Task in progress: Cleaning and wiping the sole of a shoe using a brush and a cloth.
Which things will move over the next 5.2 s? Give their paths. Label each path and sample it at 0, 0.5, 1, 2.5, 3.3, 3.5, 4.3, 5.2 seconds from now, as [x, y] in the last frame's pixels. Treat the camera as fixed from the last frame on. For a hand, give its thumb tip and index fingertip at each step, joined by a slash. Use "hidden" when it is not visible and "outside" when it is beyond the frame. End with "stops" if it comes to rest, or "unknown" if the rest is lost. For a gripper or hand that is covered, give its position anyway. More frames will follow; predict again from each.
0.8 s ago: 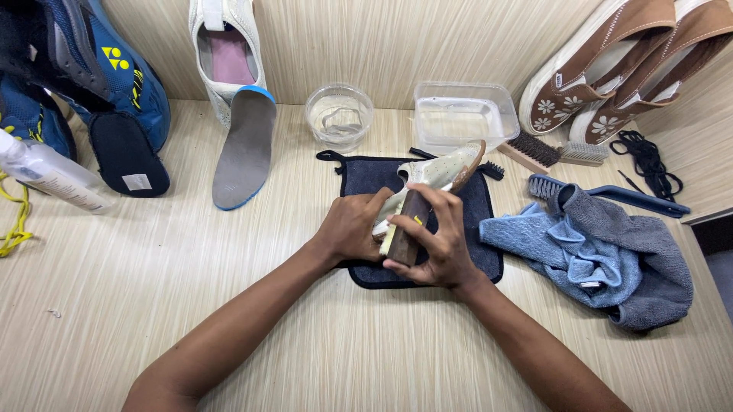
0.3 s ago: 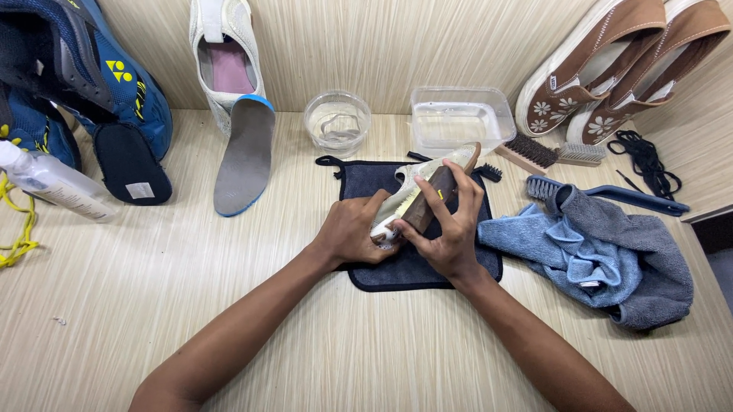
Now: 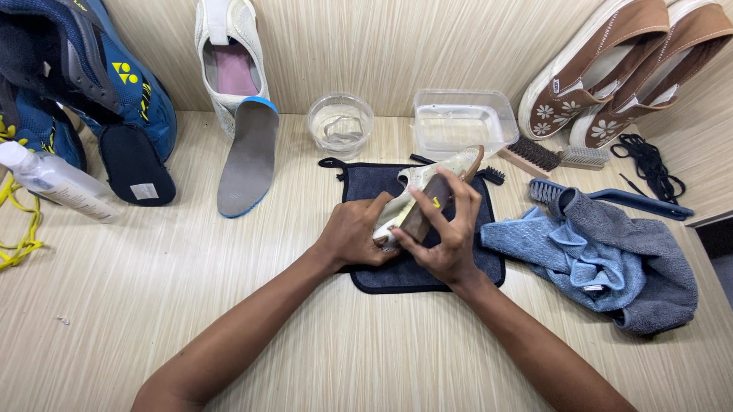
brown wooden brush with yellow logo: [426, 207] [424, 213] [411, 225] [412, 215] [398, 234] [422, 210] [399, 234] [418, 216]
right hand: [391, 232]/[409, 188] [391, 245]/[400, 199] [382, 263]/[385, 218] [381, 245]/[433, 187] [376, 262]/[392, 209] [393, 234]/[425, 182] [375, 268]/[392, 210] [390, 239]/[421, 190]

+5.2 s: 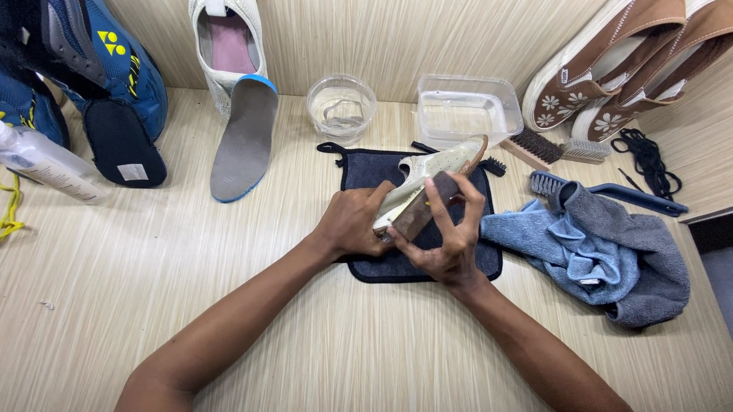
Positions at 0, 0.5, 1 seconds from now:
brown wooden brush with yellow logo: [420, 207] [399, 223] [412, 212]
right hand: [390, 229]/[425, 181] [374, 247]/[395, 200] [384, 236]/[414, 189]

